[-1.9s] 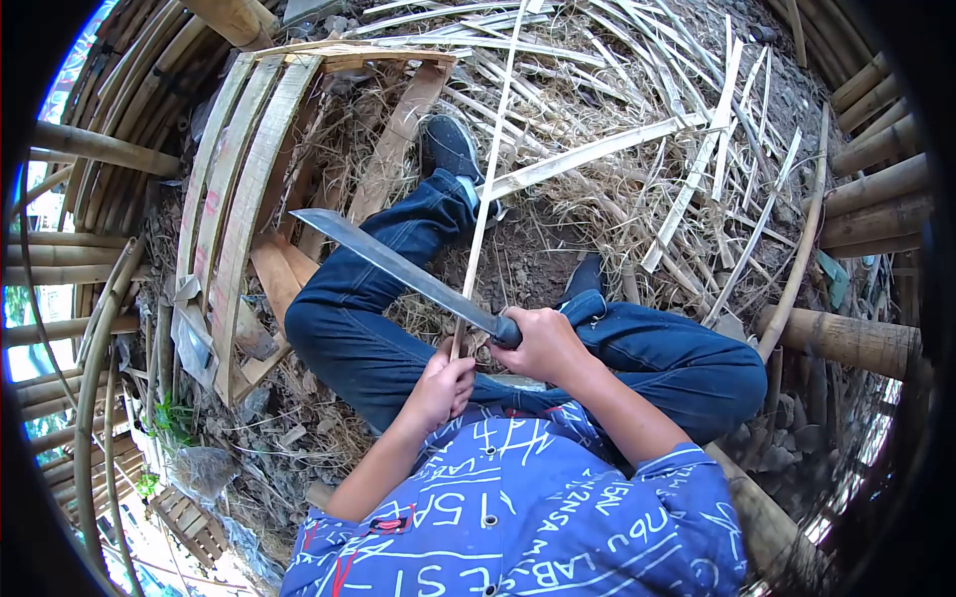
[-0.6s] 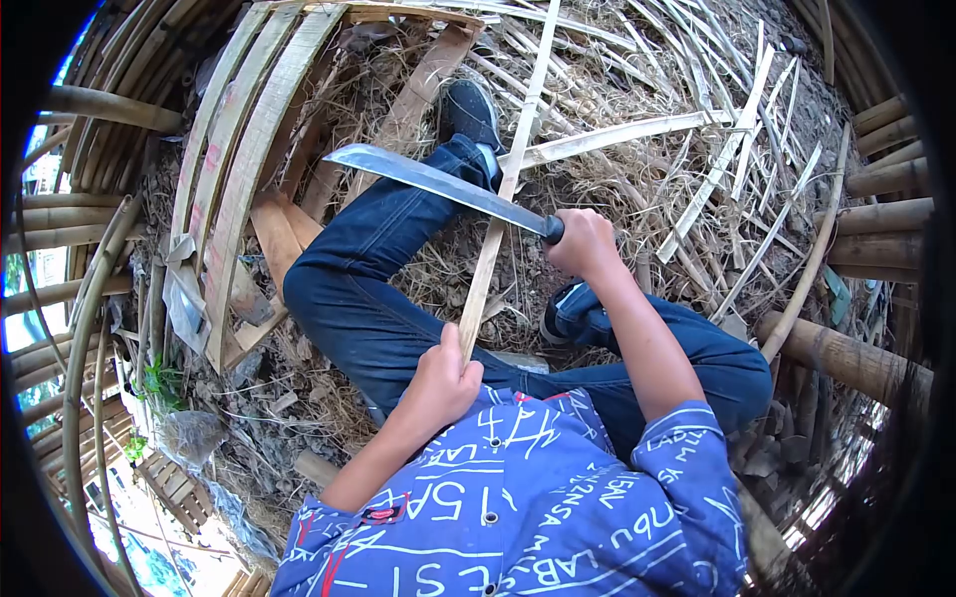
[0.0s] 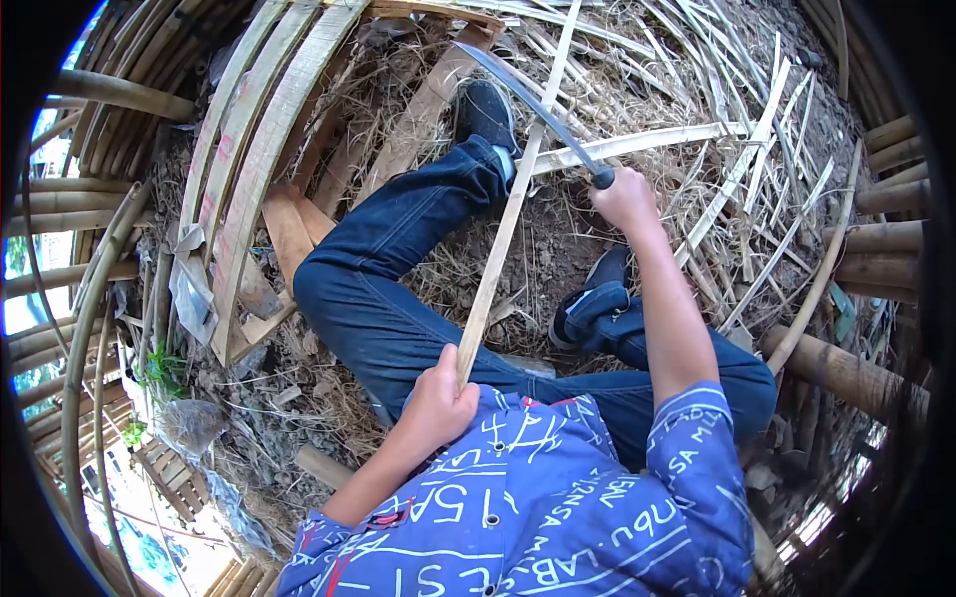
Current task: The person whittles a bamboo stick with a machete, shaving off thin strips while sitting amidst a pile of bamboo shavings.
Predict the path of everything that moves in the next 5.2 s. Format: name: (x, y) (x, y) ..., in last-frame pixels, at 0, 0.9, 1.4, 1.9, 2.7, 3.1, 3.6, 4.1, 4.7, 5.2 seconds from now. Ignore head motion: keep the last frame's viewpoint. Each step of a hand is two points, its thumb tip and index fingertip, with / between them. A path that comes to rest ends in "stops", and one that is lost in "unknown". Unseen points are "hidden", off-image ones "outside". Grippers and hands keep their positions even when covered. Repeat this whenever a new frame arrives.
machete with black handle: (541, 110) (433, 260) (475, 171) (522, 105) (551, 86) (569, 84) (586, 84) (673, 151) (674, 134) (714, 143)
long thin bamboo stick: (521, 182) (524, 204) (517, 218) (523, 204) (508, 201) (508, 208) (489, 230) (514, 290) (479, 242) (504, 281)
left hand: (472, 379)/(456, 368) (484, 367)/(473, 356) (482, 378)/(466, 366) (473, 394)/(458, 381) (458, 405)/(448, 391) (436, 428)/(428, 408) (377, 481)/(370, 463) (320, 490)/(319, 482) (255, 436)/(252, 435) (258, 446)/(254, 449)
right hand: (596, 184)/(608, 184) (542, 315)/(548, 305) (571, 235)/(578, 225) (587, 178)/(599, 174) (603, 167)/(616, 167) (617, 158)/(631, 159) (629, 157)/(647, 159) (706, 201)/(715, 202) (724, 188)/(731, 187) (751, 210)/(755, 212)

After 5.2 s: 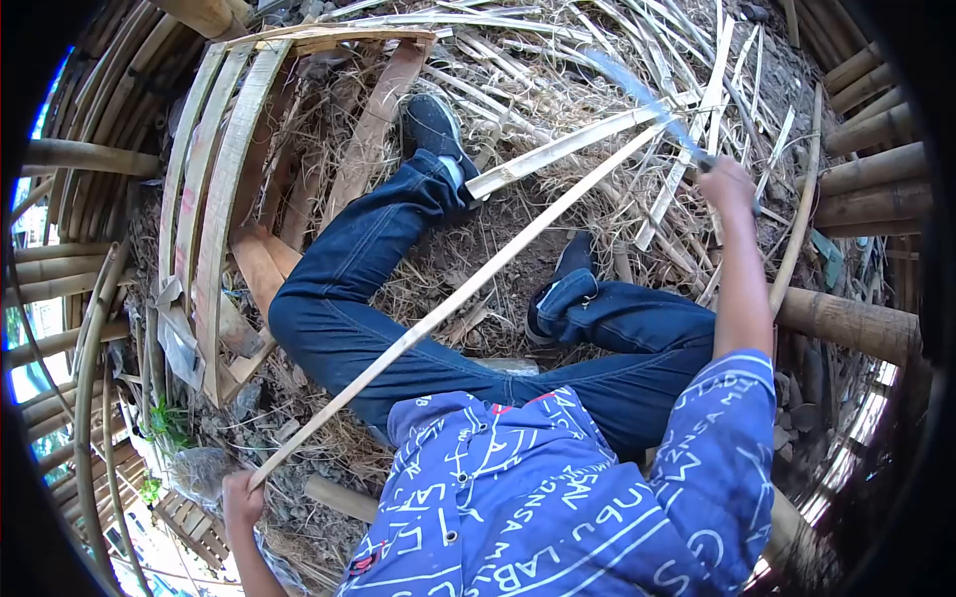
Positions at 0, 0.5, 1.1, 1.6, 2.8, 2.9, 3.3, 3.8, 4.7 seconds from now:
machete with black handle: (657, 112) (732, 95) (581, 256) (585, 245) (456, 219) (494, 181) (519, 169) (465, 220) (434, 232)
long thin bamboo stick: (471, 287) (417, 195) (504, 188) (482, 193) (571, 183) (572, 186) (567, 185) (560, 187) (559, 186)
left hand: (259, 478)/(256, 482) (267, 441)/(262, 454) (426, 370)/(409, 373) (416, 389)/(406, 379) (506, 352)/(496, 328) (506, 357)/(500, 338) (503, 345)/(493, 339) (491, 342)/(490, 323) (489, 347)/(484, 336)
right hand: (707, 172)/(713, 174) (757, 181)/(762, 187) (558, 271)/(564, 271) (553, 257)/(564, 262) (541, 301)/(555, 293) (564, 272)/(577, 267) (575, 264)/(586, 262) (569, 277)/(579, 271) (554, 289)/(559, 280)

